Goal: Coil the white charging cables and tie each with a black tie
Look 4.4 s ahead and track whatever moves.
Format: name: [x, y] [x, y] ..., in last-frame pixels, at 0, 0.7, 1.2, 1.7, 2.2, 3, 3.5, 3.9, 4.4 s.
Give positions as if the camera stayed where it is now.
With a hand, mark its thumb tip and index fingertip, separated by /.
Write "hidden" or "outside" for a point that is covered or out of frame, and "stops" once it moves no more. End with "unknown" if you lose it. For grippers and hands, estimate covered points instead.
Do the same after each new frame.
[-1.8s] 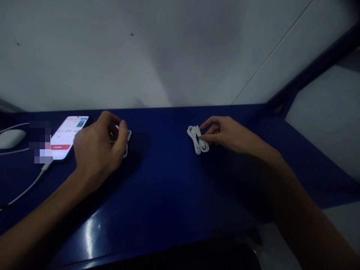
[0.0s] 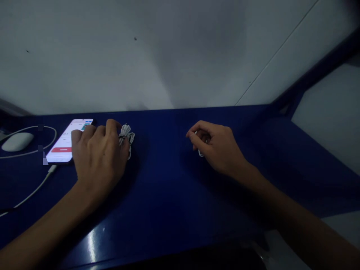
coiled white charging cable: hidden [169, 150] [172, 155] [166, 155] [160, 154] [154, 149] stops
left hand: [129, 136]/[126, 128] [171, 156]/[165, 143] [174, 158]/[179, 164] [173, 169]/[168, 161] [174, 165]/[167, 162] [162, 151]/[162, 147] [161, 146]/[165, 146] [158, 145]/[164, 143] [160, 147]/[163, 145]
right hand: [190, 134]/[189, 141] [171, 150]/[168, 152] [180, 143]/[170, 136] [166, 160]/[170, 157] [167, 163]/[172, 162] [172, 159]/[183, 157] [176, 155]/[188, 153] [173, 152]/[179, 148] [176, 150]/[179, 154]

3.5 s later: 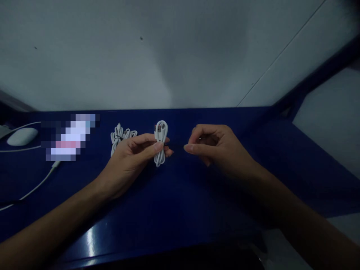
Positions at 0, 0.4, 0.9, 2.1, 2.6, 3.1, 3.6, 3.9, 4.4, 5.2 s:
black twist tie: [174, 146] [173, 143] [173, 145] [172, 141] [171, 138] [175, 140] [174, 143] [174, 147] [171, 142] [176, 142]
left hand: [167, 142]/[169, 143] [164, 140]/[169, 140] [165, 143]/[168, 141] [160, 135]/[164, 137] [160, 135]/[162, 137] [165, 141]/[169, 141] [165, 142]/[172, 145] [163, 141]/[168, 143] [160, 134]/[164, 136] [168, 144]/[170, 142]
right hand: [181, 151]/[193, 150] [179, 148]/[184, 144] [182, 146]/[184, 150] [179, 153]/[184, 146] [183, 139]/[186, 143] [186, 136]/[188, 141] [184, 140]/[183, 143] [180, 147]/[186, 153] [175, 157]/[176, 162] [185, 139]/[185, 145]

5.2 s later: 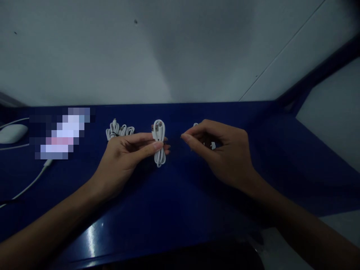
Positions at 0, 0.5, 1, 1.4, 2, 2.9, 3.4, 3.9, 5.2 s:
coiled white charging cable: [159, 143] [159, 146] [156, 143] [157, 145] [148, 134] [153, 138] [156, 139] [154, 138] [158, 140]
black twist tie: [173, 140] [172, 144] [171, 148] [173, 146] [165, 139] [167, 143] [171, 138] [171, 137] [168, 138]
left hand: [165, 143]/[167, 140] [165, 144]/[169, 142] [162, 143]/[167, 142] [164, 145]/[167, 142] [155, 132]/[156, 131] [160, 136]/[160, 138] [165, 138]/[164, 139] [161, 137]/[163, 135] [166, 142]/[167, 139]
right hand: [183, 137]/[183, 143] [180, 140]/[182, 146] [176, 147]/[182, 156] [181, 145]/[192, 151] [176, 140]/[171, 141] [176, 146]/[176, 149] [182, 137]/[181, 143] [185, 133]/[185, 138] [183, 137]/[181, 136]

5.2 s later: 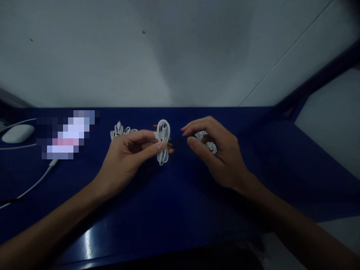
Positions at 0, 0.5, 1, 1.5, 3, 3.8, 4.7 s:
coiled white charging cable: [163, 143] [162, 144] [162, 147] [164, 150] [140, 147] [134, 145] [133, 145]
black twist tie: [172, 140] [172, 145] [170, 152] [172, 152] [173, 152] [176, 148] [180, 146]
left hand: [170, 144]/[172, 142] [170, 144]/[169, 143] [165, 140]/[166, 150] [167, 143]/[165, 152] [161, 136]/[164, 151] [162, 139]/[161, 150] [163, 138]/[164, 147]
right hand: [187, 139]/[184, 138] [179, 147]/[178, 152] [173, 158]/[174, 159] [177, 152]/[177, 159] [178, 157]/[184, 161] [182, 143]/[182, 155] [175, 156]/[178, 156]

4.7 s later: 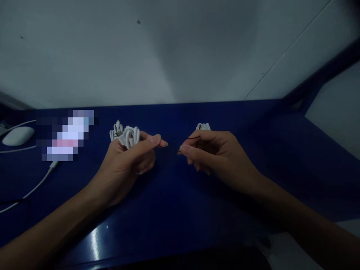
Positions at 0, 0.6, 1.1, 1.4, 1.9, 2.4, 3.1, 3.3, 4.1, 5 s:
coiled white charging cable: [131, 143] [140, 151] [146, 161] [140, 156] [131, 152] [130, 150] [140, 148] [140, 148] [138, 148] [144, 156]
black twist tie: [183, 143] [176, 149] [176, 150] [175, 145] [173, 139] [175, 139] [176, 148] [176, 148] [183, 145] [194, 144]
left hand: [163, 135]/[165, 145] [173, 148]/[169, 154] [173, 152]/[178, 151] [169, 147]/[168, 148] [158, 142]/[158, 144] [159, 141]/[158, 146] [168, 142]/[169, 154] [167, 142]/[167, 156] [169, 138]/[169, 154] [158, 128]/[169, 134]
right hand: [177, 154]/[180, 154] [174, 162]/[176, 158] [177, 156]/[180, 156] [179, 151]/[182, 152] [185, 139]/[189, 142] [186, 141]/[189, 143] [182, 152]/[183, 152] [181, 150]/[183, 151] [193, 129]/[194, 151] [194, 130]/[195, 147]

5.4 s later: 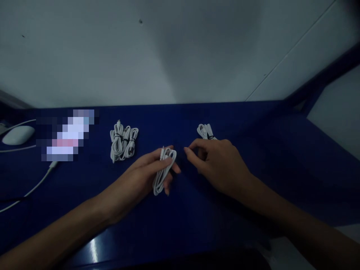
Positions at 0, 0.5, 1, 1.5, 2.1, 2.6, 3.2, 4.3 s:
coiled white charging cable: [164, 171] [165, 168] [169, 168] [168, 164] [172, 166] [170, 168] [171, 161] [171, 162]
left hand: [176, 155]/[182, 157] [166, 144]/[183, 140] unknown
right hand: [183, 149]/[188, 159] [177, 151]/[178, 152] [172, 160]/[176, 165] [177, 147]/[177, 155] [174, 153]/[176, 160] [172, 159]/[177, 152] [171, 156]/[179, 159] [173, 156]/[177, 156]

